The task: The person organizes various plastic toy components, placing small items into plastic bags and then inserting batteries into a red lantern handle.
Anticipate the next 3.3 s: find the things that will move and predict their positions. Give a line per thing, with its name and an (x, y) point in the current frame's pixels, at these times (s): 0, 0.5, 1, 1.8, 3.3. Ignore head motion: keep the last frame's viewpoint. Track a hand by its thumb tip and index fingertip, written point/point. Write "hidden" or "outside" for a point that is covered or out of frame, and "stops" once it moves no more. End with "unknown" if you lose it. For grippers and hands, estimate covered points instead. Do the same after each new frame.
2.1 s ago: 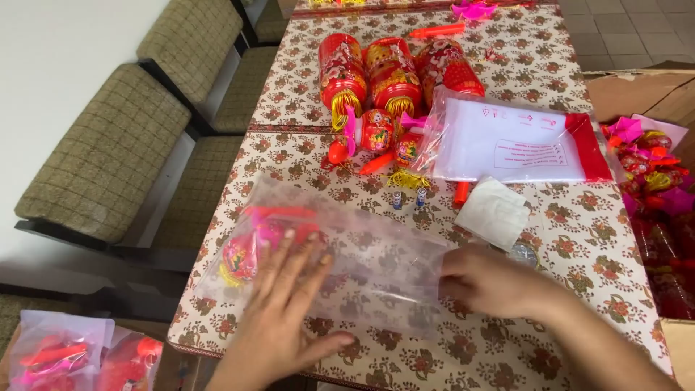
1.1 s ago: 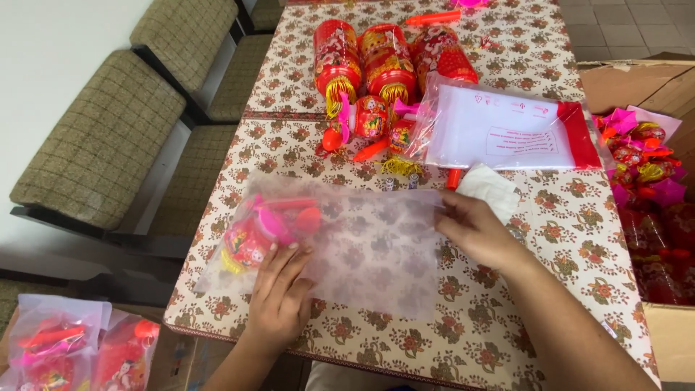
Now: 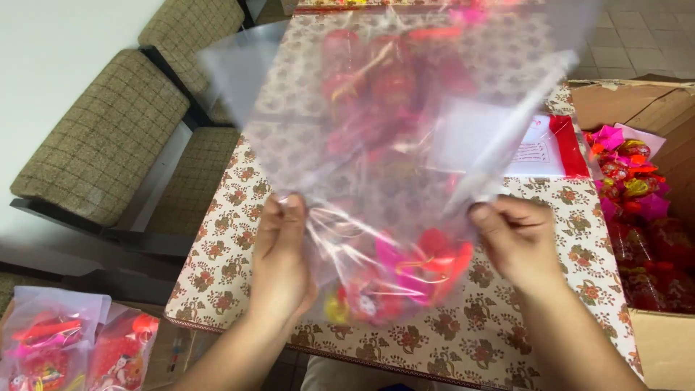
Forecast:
clear plastic bag containing a small toy lantern: (391, 195) (419, 229) (429, 234) (419, 229) (399, 224)
left hand: (299, 204)/(304, 207) (357, 201)/(360, 190) (361, 201)/(370, 193) (347, 173)/(356, 202) (342, 201)/(342, 236)
right hand: (476, 215)/(466, 210) (493, 195)/(485, 187) (511, 183)/(504, 179) (485, 199)/(482, 182) (448, 201)/(434, 217)

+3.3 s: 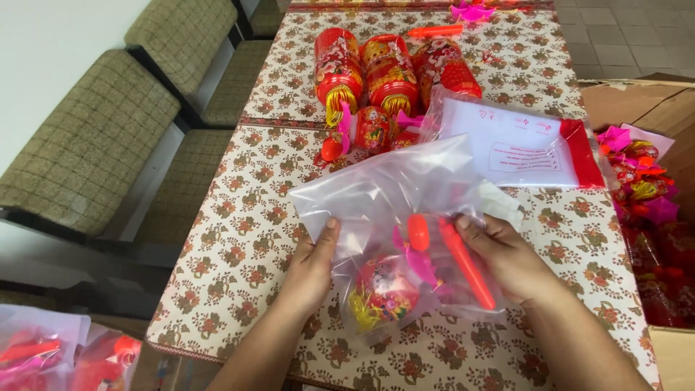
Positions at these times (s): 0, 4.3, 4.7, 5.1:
clear plastic bag containing a small toy lantern: (400, 241) outside outside outside
left hand: (337, 218)/(338, 253) (93, 388)/(78, 365) (58, 390)/(14, 349) (143, 376)/(105, 328)
right hand: (454, 216)/(438, 233) (460, 213)/(446, 217) unknown

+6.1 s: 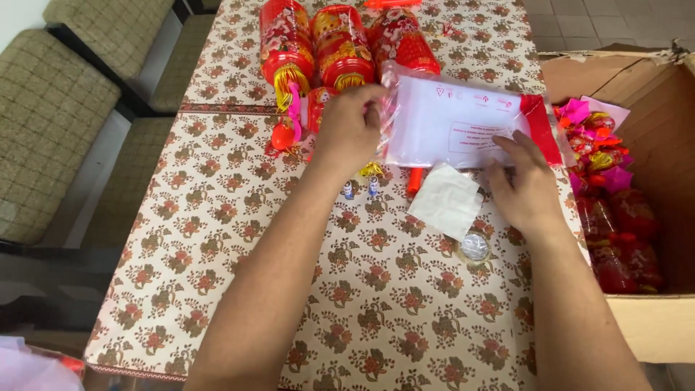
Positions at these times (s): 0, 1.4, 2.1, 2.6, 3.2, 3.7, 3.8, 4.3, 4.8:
empty clear plastic bag: hidden hidden (394, 98) (192, 136) (196, 232) (181, 234) stops
left hand: (373, 110)/(387, 90) (407, 103)/(394, 97) (354, 84)/(351, 84) (127, 131)/(144, 125) (196, 187)/(176, 164) (389, 115)/(395, 101) (397, 112)/(400, 102) (411, 100)/(399, 95) (415, 103)/(415, 103)
right hand: (496, 166)/(497, 140) (484, 169)/(491, 148) (483, 170)/(488, 150) (482, 172)/(488, 151) (489, 170)/(491, 153) (512, 155)/(534, 133) (509, 156)/(533, 134) (507, 154)/(531, 135) (512, 146)/(536, 116)

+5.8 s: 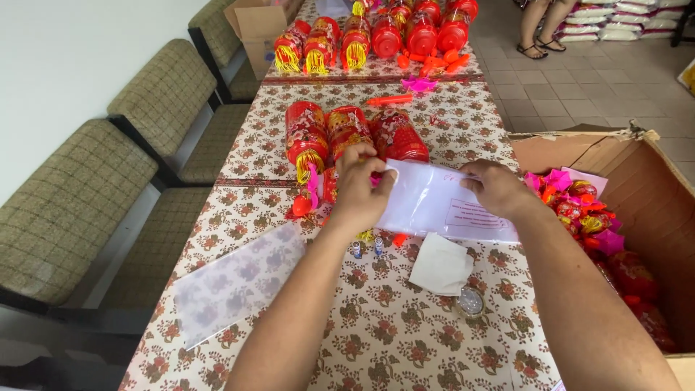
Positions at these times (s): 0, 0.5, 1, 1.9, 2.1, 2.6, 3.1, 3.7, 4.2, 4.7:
pack of plastic bags with a red end: (462, 204) (458, 198) (455, 202) (454, 206) (465, 204) (478, 208) (497, 201) (489, 203) (474, 207) (474, 207)
empty clear plastic bag: (418, 195) (330, 184) (235, 274) (226, 251) stops
empty clear plastic bag: hidden hidden hidden (412, 207) (404, 202) (398, 201) (351, 195) (249, 274) (255, 288) (249, 292)
small blue battery: (378, 248) (378, 248) (378, 248) (378, 248) (378, 248) (378, 248) (378, 248) (378, 248) (378, 248) (374, 264)
left hand: (391, 176)/(387, 179) (270, 157)/(282, 156) (169, 265)/(163, 266) (376, 189)/(375, 191) (349, 180)/(354, 182) (340, 172)/(349, 175) (288, 173)/(298, 170) (169, 265)/(178, 266) (191, 286)/(173, 270) (319, 221)/(316, 214)
right hand: (465, 187)/(465, 178) (470, 186)/(468, 176) (466, 184)/(464, 176) (463, 186)/(461, 179) (464, 185)/(463, 177) (440, 188)/(441, 174) (461, 181)/(461, 173) (452, 188)/(451, 178) (410, 245)/(400, 227) (350, 307)/(349, 279)

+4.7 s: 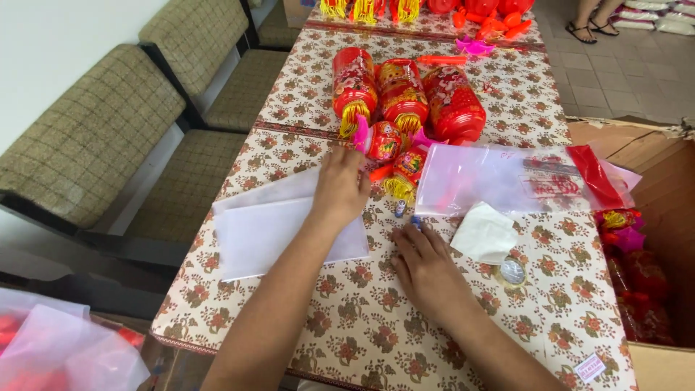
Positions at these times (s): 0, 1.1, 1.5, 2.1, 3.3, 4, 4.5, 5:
large red lantern with gold tassel: (355, 83) (355, 83) (357, 79) (351, 78) (288, 26) (310, 280) (298, 262) (265, 295)
orange-red plastic lantern handle: hidden hidden hidden hidden hidden (510, 304) (474, 301) (486, 320)
small blue battery: (417, 223) (418, 226) (419, 226) (419, 228) (420, 233) stops
left hand: (365, 174)/(362, 166) (385, 172)/(392, 128) (360, 109)/(317, 93) (366, 102)/(330, 89) (277, 74)/(266, 28) (263, 302)/(278, 252) (258, 282)/(260, 264) (471, 324)/(473, 305)
right hand: (391, 260)/(391, 234) (413, 252)/(404, 238) (412, 251)/(404, 239) (412, 250)/(405, 238) (428, 247)/(427, 222) (501, 330)/(478, 283) (488, 323)/(465, 299) (500, 326)/(480, 316)

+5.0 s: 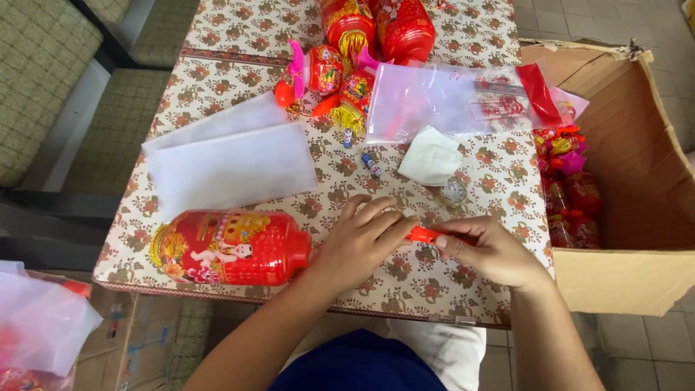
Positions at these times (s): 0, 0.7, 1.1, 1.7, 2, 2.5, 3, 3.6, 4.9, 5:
orange-red plastic lantern handle: (426, 236) (405, 223) (398, 215) (390, 197) (394, 190) (394, 194) (391, 195) (388, 192) (402, 186) (411, 180)
left hand: (412, 240)/(413, 223) (400, 224)/(397, 213) (388, 207)/(388, 199) (383, 198)/(382, 184) (383, 192)/(383, 177) (385, 198)/(384, 184) (384, 203)/(380, 187) (379, 200)/(376, 181) stops
right hand: (437, 240)/(421, 234) (414, 232)/(403, 218) (406, 220)/(393, 222) (389, 204)/(383, 198) (389, 200)/(387, 185) (392, 204)/(393, 192) (391, 201)/(391, 190) (389, 198)/(390, 187) (408, 186)/(406, 179) (413, 181)/(413, 173)

